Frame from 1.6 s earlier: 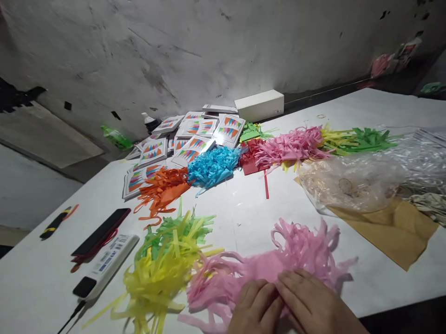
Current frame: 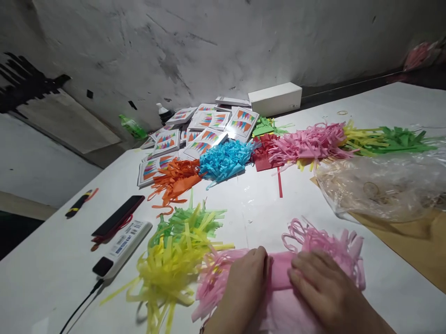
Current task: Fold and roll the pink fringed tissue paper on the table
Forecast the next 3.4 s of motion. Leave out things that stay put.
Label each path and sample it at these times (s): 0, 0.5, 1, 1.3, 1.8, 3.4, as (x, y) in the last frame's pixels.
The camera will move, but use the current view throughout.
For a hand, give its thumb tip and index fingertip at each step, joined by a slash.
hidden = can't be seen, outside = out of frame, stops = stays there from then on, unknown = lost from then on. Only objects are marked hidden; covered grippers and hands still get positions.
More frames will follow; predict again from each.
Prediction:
left hand: (263, 257)/(266, 269) (278, 281)/(279, 287) (262, 277)/(265, 286) (264, 272)/(264, 280) (276, 279)/(273, 288) (271, 272)/(272, 278)
right hand: (305, 273)/(287, 269) (301, 289)/(284, 283) (300, 273)/(298, 281) (297, 281)/(283, 280) (299, 287)/(287, 291) (300, 271)/(294, 279)

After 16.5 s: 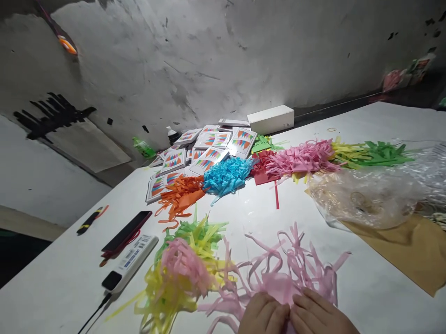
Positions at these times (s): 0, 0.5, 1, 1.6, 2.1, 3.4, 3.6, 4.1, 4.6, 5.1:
pink fringed tissue paper: (280, 289) (283, 296) (281, 292) (286, 294) (279, 293) (286, 300) (287, 300) (283, 303) (285, 306) (275, 310)
left hand: (281, 317)/(289, 309) (263, 287)/(269, 296) (265, 287)/(270, 292) (269, 287)/(278, 282) (271, 284)/(276, 289) (266, 292)/(275, 296) (268, 291)/(275, 298) (270, 298)/(274, 306) (274, 315)/(278, 313) (256, 309)/(257, 296)

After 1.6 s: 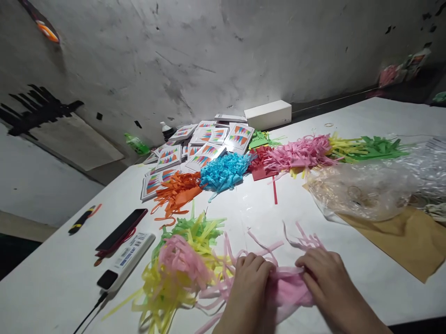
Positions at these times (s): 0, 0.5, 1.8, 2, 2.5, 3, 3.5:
pink fringed tissue paper: (284, 287) (278, 285) (284, 292) (286, 292) (282, 295) (284, 298) (274, 302)
left hand: (268, 280)/(277, 275) (270, 277)/(275, 282) (265, 285)/(274, 289) (267, 284)/(274, 290) (269, 290)/(273, 298) (274, 307)/(277, 305) (255, 302)/(257, 289)

